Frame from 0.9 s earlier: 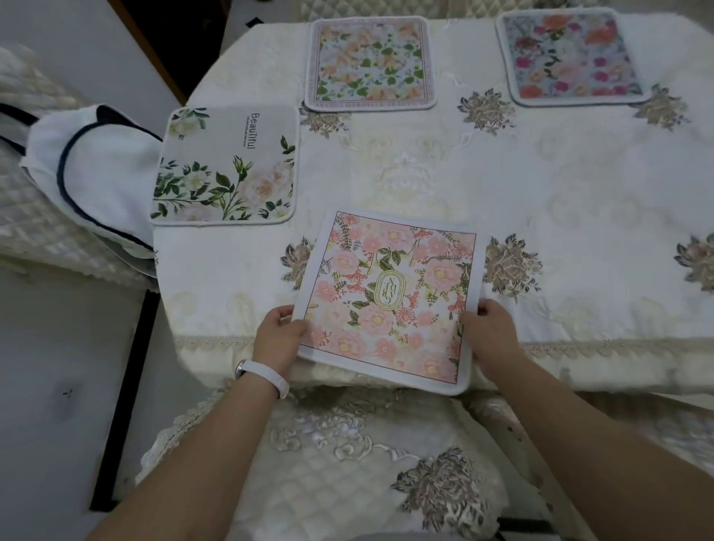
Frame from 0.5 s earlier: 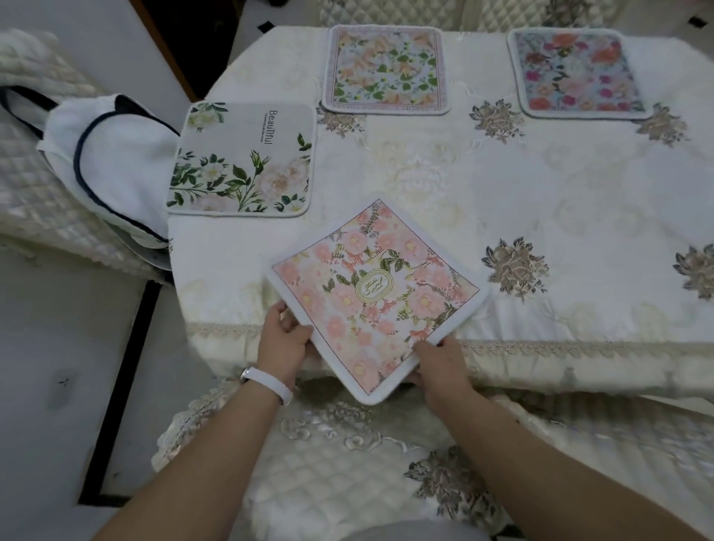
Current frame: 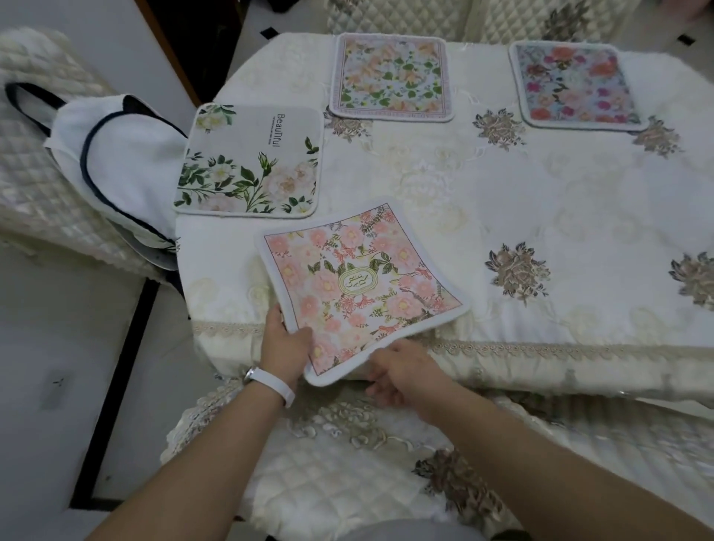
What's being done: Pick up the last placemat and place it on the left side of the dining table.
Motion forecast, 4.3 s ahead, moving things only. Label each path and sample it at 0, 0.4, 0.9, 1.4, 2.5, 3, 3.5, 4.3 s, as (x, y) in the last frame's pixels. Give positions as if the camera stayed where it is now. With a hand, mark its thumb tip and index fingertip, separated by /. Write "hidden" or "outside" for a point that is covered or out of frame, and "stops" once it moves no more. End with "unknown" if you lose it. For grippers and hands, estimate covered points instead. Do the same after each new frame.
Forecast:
pink floral placemat: (358, 280) (352, 278) (386, 296) (399, 311) (393, 291) (393, 289) (387, 283) (390, 285)
left hand: (306, 331)/(298, 302) (296, 323)/(291, 294) (315, 309)/(327, 278) (328, 308)/(344, 280) (323, 314)/(313, 289) (322, 312)/(315, 286) (316, 308)/(311, 286) (339, 373)/(315, 313)
right hand: (374, 357)/(372, 361) (383, 337)/(383, 348) (422, 284)/(423, 267) (414, 262)/(417, 231) (461, 313)/(472, 286) (472, 315)/(468, 294) (472, 309)/(463, 291) (457, 373)/(465, 326)

